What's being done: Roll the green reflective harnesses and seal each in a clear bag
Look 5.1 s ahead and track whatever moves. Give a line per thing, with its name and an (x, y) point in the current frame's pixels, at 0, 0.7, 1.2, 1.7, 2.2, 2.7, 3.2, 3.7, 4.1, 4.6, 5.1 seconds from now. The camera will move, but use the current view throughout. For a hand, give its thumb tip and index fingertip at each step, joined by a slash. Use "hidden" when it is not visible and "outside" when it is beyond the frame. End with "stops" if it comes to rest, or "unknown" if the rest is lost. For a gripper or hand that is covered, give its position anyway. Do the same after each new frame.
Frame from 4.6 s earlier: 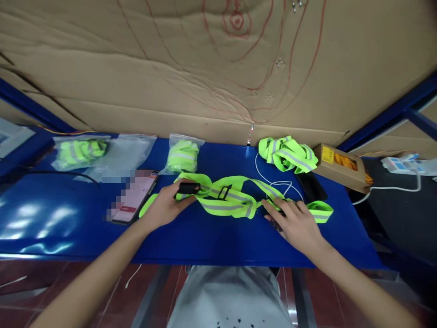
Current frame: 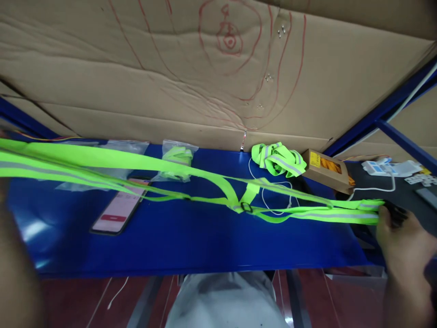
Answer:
green reflective harness: (236, 199) (229, 217) (229, 223) (231, 220) (227, 217) (239, 212) (232, 218) (226, 225) (223, 226) (222, 226) (220, 218)
right hand: (377, 208)/(386, 205) (394, 195)/(376, 208) (326, 195)/(329, 174) (266, 190)/(252, 167) (240, 213)/(243, 164) (248, 166)/(248, 171) (235, 190)/(229, 185) (223, 183)/(240, 195) (225, 184)/(226, 174) (217, 200)/(220, 194) (222, 181)/(222, 179)

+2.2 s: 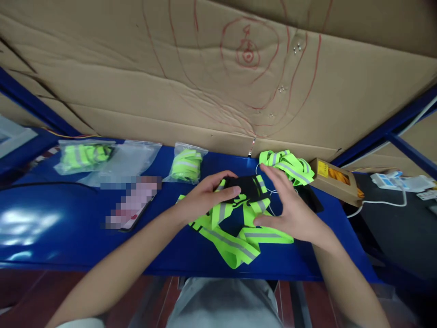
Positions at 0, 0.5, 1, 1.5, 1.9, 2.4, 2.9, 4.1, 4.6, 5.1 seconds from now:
green reflective harness: (237, 221) (248, 217) (240, 223) (235, 229) (232, 230) (231, 230) (229, 222) (236, 215) (230, 214) (233, 205)
left hand: (245, 189)/(240, 186) (251, 192)/(252, 179) (251, 211)/(253, 198) (251, 217)/(254, 211) (252, 229)/(261, 231) (238, 224)/(248, 215) (251, 225)/(259, 230) (248, 226)/(261, 224) (249, 214)/(252, 221) (245, 222)/(253, 215)
right hand: (249, 218)/(254, 170) (259, 172)/(258, 177) (244, 195)/(237, 189) (233, 188)/(248, 200) (236, 189)/(236, 178) (227, 204)/(229, 198) (233, 185)/(232, 183) (240, 181)/(241, 182) (235, 184)/(236, 191) (231, 187)/(237, 189)

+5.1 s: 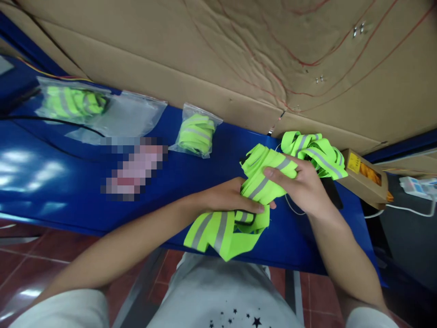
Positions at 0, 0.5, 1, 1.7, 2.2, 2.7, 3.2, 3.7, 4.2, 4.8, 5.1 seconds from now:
green reflective harness: (256, 193) (258, 195) (237, 182) (240, 181) (231, 167) (227, 162) (237, 173) (239, 175) (229, 150) (229, 150) (235, 160)
left hand: (270, 216)/(275, 206) (273, 220)/(274, 166) (251, 158)/(251, 157) (248, 156)/(243, 154) (235, 144)/(236, 147) (236, 143)/(234, 146) (243, 157)/(243, 165) (243, 153)/(247, 158) (233, 140)/(230, 138) (236, 143)/(232, 128) (249, 155)/(246, 140)
right hand: (260, 172)/(262, 173) (259, 166)/(249, 163) (262, 199)/(261, 179) (277, 207)/(279, 221) (269, 193)/(261, 189) (265, 194)/(262, 192) (266, 196)/(253, 183) (269, 217)/(256, 189) (273, 187)/(270, 182) (278, 183)/(291, 183) (272, 186)/(268, 176)

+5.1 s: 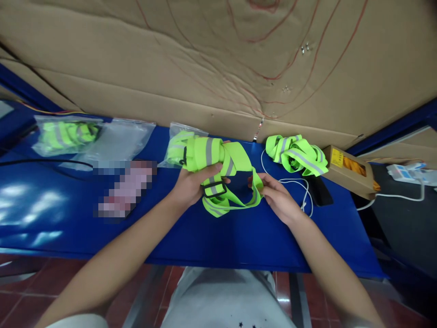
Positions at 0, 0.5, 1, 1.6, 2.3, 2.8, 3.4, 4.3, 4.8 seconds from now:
green reflective harness: (217, 169) (238, 195) (239, 196) (238, 200) (238, 206) (245, 206) (258, 200) (245, 208) (246, 203)
left hand: (226, 164)/(225, 150) (247, 201)/(244, 174) (248, 189)/(245, 175) (253, 199)/(253, 186) (251, 212)/(253, 193) (258, 218)/(259, 194) (254, 236)/(247, 237) (254, 227)/(257, 221) (247, 227)/(250, 221)
right hand: (257, 189)/(253, 180) (251, 197)/(247, 181) (250, 191)/(254, 202) (253, 202)/(263, 177) (238, 199)/(235, 174) (236, 191)/(243, 178) (256, 196)/(257, 183) (246, 206)/(243, 182) (246, 202)/(244, 181)

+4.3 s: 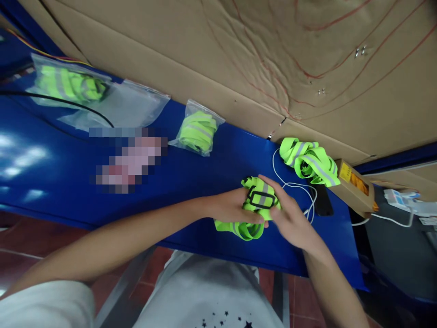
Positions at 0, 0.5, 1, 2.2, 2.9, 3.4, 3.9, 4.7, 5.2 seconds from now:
green reflective harness: (257, 204) (258, 200) (262, 202) (259, 223) (256, 202) (263, 192) (275, 191) (286, 189) (274, 199)
clear zip bag: (130, 107) (130, 107) (130, 107) (130, 107) (130, 107) (130, 107) (151, 94) (235, 188) (228, 190)
left hand: (264, 225)/(267, 220) (256, 224)/(259, 218) (265, 229)/(263, 218) (258, 243)/(260, 212) (258, 186)/(255, 177) (202, 106)/(184, 81) (164, 110)/(131, 66) (254, 214)/(266, 170) (255, 218)/(268, 183)
right hand: (261, 203)/(257, 178) (256, 198)/(260, 177) (262, 205)/(265, 186) (260, 195)/(246, 208) (246, 205)/(247, 191) (260, 194)/(263, 182) (273, 194)/(275, 180) (294, 184)/(282, 180) (272, 198)/(272, 187)

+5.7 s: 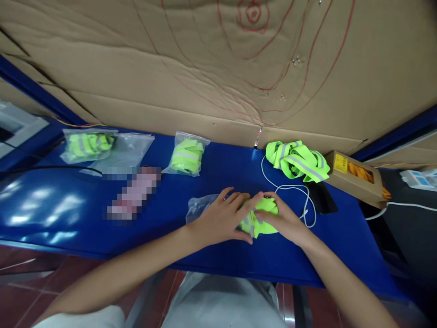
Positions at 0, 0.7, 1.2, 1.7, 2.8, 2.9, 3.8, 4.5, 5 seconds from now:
green reflective harness: (260, 216) (255, 212) (250, 212) (238, 227) (225, 235) (225, 233) (228, 230) (231, 240) (233, 240)
clear zip bag: (217, 214) (224, 222) (223, 218) (231, 228) (228, 231) (229, 228) (232, 226) (232, 236) (235, 236)
left hand: (252, 246)/(263, 197) (261, 236)/(264, 179) (256, 228)/(250, 208) (267, 233)/(262, 207) (243, 209)/(246, 201) (242, 203)/(247, 199) (232, 185)/(246, 190) (249, 215)/(254, 198) (244, 205)/(251, 208)
right hand: (255, 211)/(258, 199) (257, 211)/(252, 197) (255, 218)/(251, 204) (260, 216)/(246, 215) (258, 211)/(261, 220) (258, 210)/(259, 212) (263, 207)/(266, 212) (257, 215)/(261, 219) (257, 215)/(260, 219)

